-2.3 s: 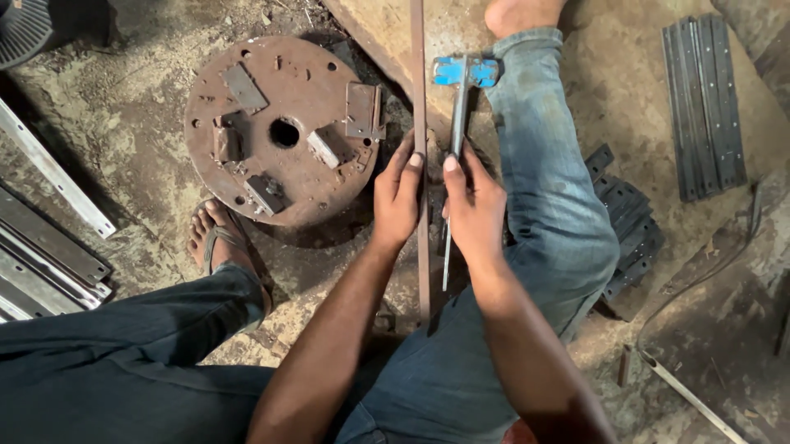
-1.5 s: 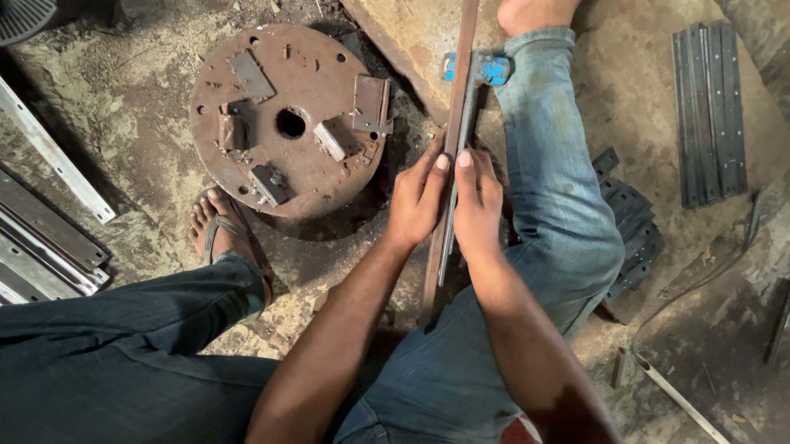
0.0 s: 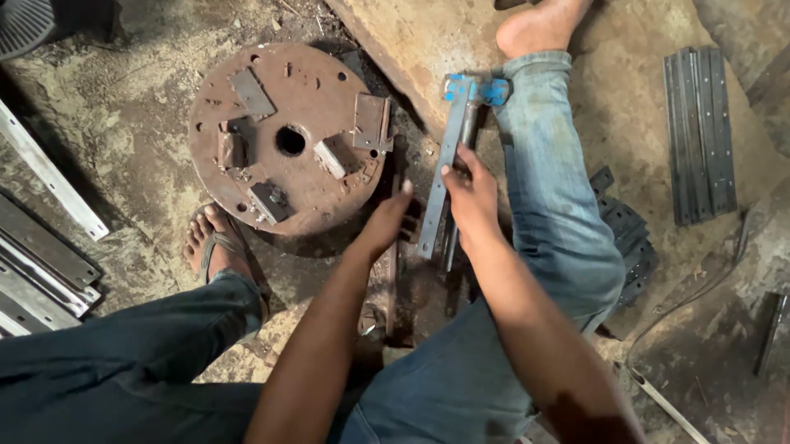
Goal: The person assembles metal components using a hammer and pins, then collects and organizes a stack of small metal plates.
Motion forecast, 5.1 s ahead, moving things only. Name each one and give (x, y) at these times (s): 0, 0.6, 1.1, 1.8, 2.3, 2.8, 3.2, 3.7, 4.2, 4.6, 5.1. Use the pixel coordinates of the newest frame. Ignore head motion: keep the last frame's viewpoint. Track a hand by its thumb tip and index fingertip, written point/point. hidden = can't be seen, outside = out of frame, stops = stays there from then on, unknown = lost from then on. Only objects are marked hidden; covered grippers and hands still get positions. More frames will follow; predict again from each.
blue-headed hammer with steel handle: (470, 133) (465, 135) (485, 124) (461, 98) (465, 112) (500, 82) (472, 79) (455, 97) (474, 137) (470, 130) (474, 109)
gray metal strip with holes: (444, 166) (415, 106) (440, 92) (426, 100) (415, 110) (434, 115) (431, 117) (420, 141) (419, 108) (431, 100) (463, 127)
long rusty metal bar: (395, 241) (388, 226) stops
left hand: (410, 184)/(424, 209) (396, 151)/(411, 161) (420, 143)/(417, 158) (409, 152)/(406, 165) (389, 155)/(395, 175) (419, 168)/(415, 181) (416, 172)/(414, 185) (408, 187)/(413, 202) (400, 150)/(410, 163) (422, 133)/(437, 156) (412, 141)/(403, 138)
right hand: (444, 172)/(454, 149) (449, 172)/(467, 164) (470, 172)/(457, 187) (459, 137)/(449, 164) (464, 147)/(451, 173) (485, 128)/(475, 133) (464, 125)/(458, 141) (456, 125)/(448, 151) (463, 166)/(479, 177) (456, 154)/(478, 139) (471, 120)/(474, 129)

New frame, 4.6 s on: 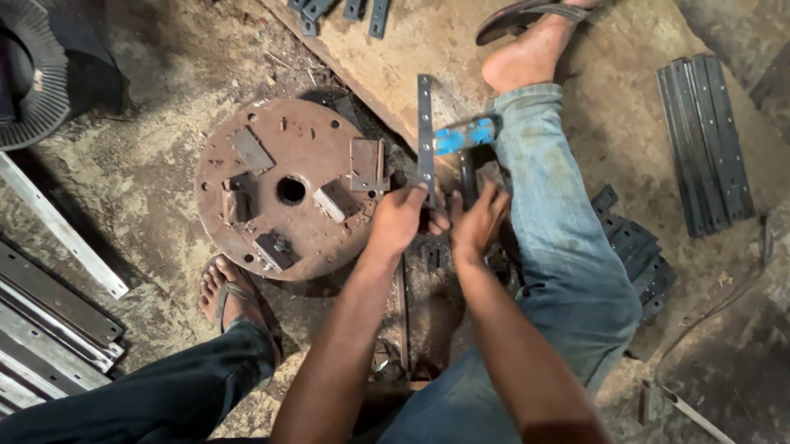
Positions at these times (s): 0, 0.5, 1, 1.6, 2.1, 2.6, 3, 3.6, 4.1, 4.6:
blue-headed hammer with steel handle: (468, 170) (469, 156) (469, 156) (466, 168) (469, 153) (452, 138) (437, 134) (461, 146) stops
gray metal strip with holes: (426, 150) (461, 175) (417, 142) (412, 142) (413, 149) (420, 155) (417, 168) (418, 164) (436, 132) (424, 123)
left hand: (421, 183)/(438, 202) (412, 194)/(402, 189) (400, 165)/(419, 199) (402, 158)/(436, 161) (405, 189)/(405, 200) (409, 194)/(411, 205) (407, 200)/(408, 209) (406, 199)/(407, 218) (433, 158)/(453, 167) (411, 166)/(424, 178)
right hand: (457, 194)/(477, 177) (467, 169)/(472, 176) (464, 171)/(469, 164) (458, 215)/(482, 210) (464, 204)/(458, 212) (455, 187)/(449, 207) (442, 170)/(439, 194) (465, 178)/(452, 203) (456, 186)/(445, 179) (454, 184)/(441, 200)

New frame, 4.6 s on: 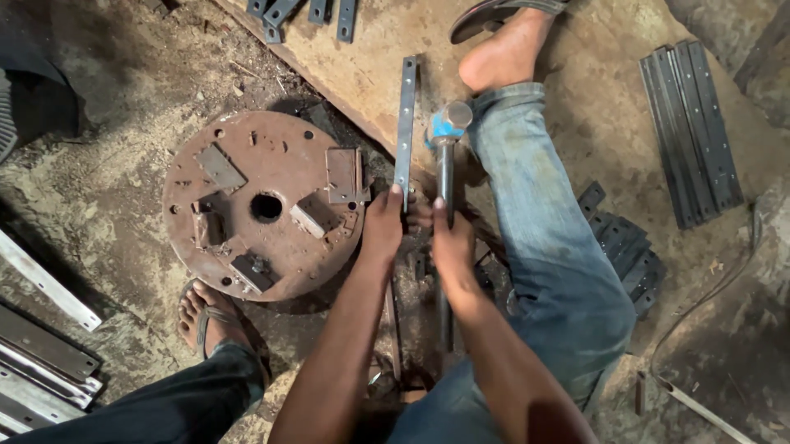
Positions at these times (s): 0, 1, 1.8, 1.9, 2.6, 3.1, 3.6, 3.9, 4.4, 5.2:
blue-headed hammer with steel handle: (446, 166) (430, 160) (456, 157) (461, 154) (442, 127) (446, 171) (452, 167) (445, 174) (420, 166) (435, 141)
gray metal strip with holes: (404, 142) (405, 165) (406, 172) (414, 178) (413, 175) (404, 149) (410, 147) (396, 129) (397, 126) (391, 154)
left hand: (393, 188)/(408, 199) (398, 216)/(399, 223) (395, 227)/(411, 231) (404, 229)/(411, 235) (404, 228)/(405, 233) (398, 193)/(421, 200) (403, 180)/(421, 199) (397, 180)/(399, 191) (396, 184)/(395, 195) (390, 219)/(391, 225)
right hand: (439, 204)/(427, 221) (437, 199)/(433, 222) (455, 197)/(446, 220) (458, 198)/(446, 219) (444, 162)/(439, 189) (446, 201)/(430, 221) (451, 199)/(435, 212) (445, 209)/(436, 234) (425, 206)/(423, 231) (436, 178)/(428, 205)

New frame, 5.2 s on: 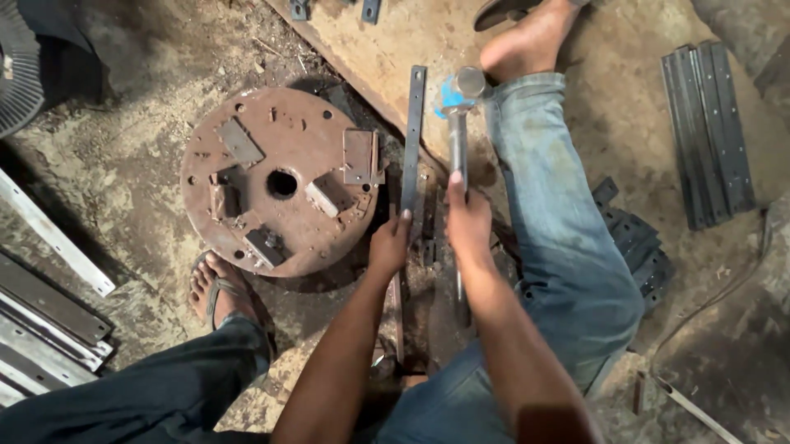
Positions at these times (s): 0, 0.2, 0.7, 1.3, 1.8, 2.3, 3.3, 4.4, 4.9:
blue-headed hammer with steel handle: (458, 138) (472, 145) (471, 163) (462, 138) (445, 102) (453, 111) (464, 143) (454, 149) (456, 148)
gray metal strip with holes: (411, 150) (415, 151) (418, 161) (418, 137) (413, 150) (410, 148) (415, 129) (419, 132) (460, 156)
left hand: (406, 214)/(405, 220) (407, 213)/(413, 223) (410, 191)/(418, 223) (411, 198)/(419, 213) (407, 210)/(419, 229) (403, 214)/(413, 230) (408, 166)/(417, 194) (418, 163)/(425, 190) (414, 186)/(410, 192)
right hand: (456, 173)/(446, 201) (468, 171)/(451, 200) (470, 181)/(451, 203) (455, 175)/(448, 197) (439, 144)/(440, 171) (447, 149)/(442, 173) (454, 169)/(443, 194) (452, 171)/(473, 147) (461, 150)/(469, 148)

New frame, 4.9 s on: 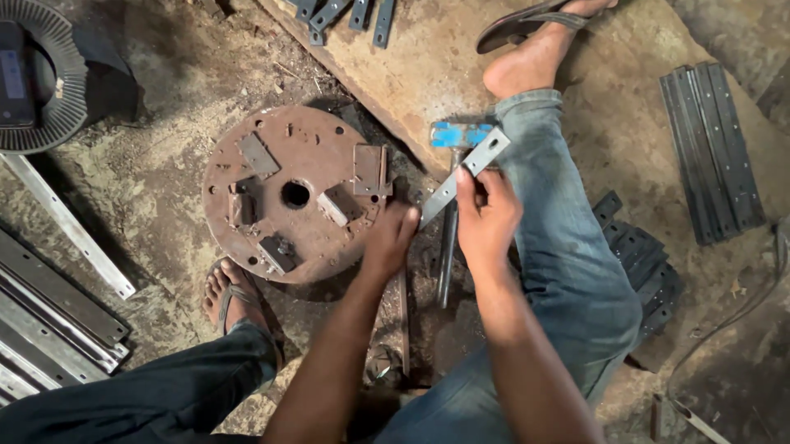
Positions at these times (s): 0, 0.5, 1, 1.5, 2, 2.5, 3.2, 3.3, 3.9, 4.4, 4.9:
blue-headed hammer with steel handle: (456, 168) (456, 168) (457, 173) (460, 124) (425, 126) (429, 150) (462, 169) (465, 169) (464, 170) (458, 158) (437, 127)
gray metal strip with holes: (459, 179) (414, 155) (410, 161) (408, 160) (411, 160) (412, 174) (423, 171) (423, 172) (427, 168) (419, 162) (421, 171)
left hand: (414, 208)/(412, 212) (406, 189)/(415, 208) (406, 198)/(417, 206) (404, 205)/(403, 214) (406, 205)/(407, 209) (404, 215)/(403, 222) (418, 190)/(430, 213) (416, 192)/(427, 215) (418, 189)/(434, 214) (410, 211)/(417, 219) (414, 213)/(413, 214)
right hand: (459, 174)/(467, 171) (453, 189)/(464, 185) (444, 209)/(457, 207) (468, 182)/(449, 194) (456, 185)/(437, 202) (450, 181)/(439, 205) (452, 188)/(439, 212) (453, 188)/(442, 211) (450, 192)/(439, 212) (452, 190)/(443, 213) (443, 168)/(438, 194)

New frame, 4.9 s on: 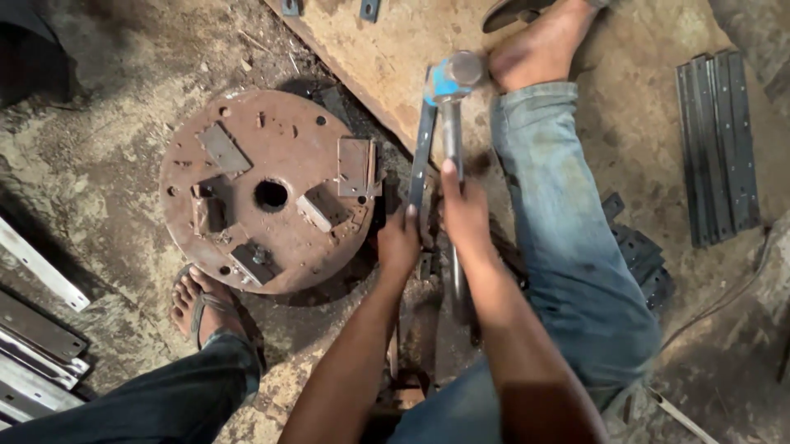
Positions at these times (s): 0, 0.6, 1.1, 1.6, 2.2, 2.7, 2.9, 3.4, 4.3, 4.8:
blue-headed hammer with steel handle: (452, 128) (461, 126) (471, 153) (469, 149) (487, 123) (459, 94) (458, 80) (468, 138) (483, 129) (467, 135)
gray metal strip with holes: (420, 160) (416, 169) (438, 148) (434, 147) (421, 137) (425, 143) (427, 146) (412, 130) (462, 126) (446, 129)
left hand: (412, 209)/(409, 207) (408, 219)/(413, 230) (426, 186)/(444, 199) (423, 181)/(440, 197) (415, 197)/(416, 201) (417, 206)/(426, 222) (417, 211)/(426, 226) (398, 184)/(420, 188) (459, 155)/(470, 170) (444, 159)/(455, 167)
right hand: (449, 166)/(442, 193) (458, 158)/(450, 182) (466, 173)/(451, 209) (459, 174)/(444, 195) (477, 172)/(468, 181) (459, 140)/(446, 168) (458, 124)/(445, 154) (467, 161)/(452, 192) (484, 164)/(490, 160) (461, 180)/(453, 180)

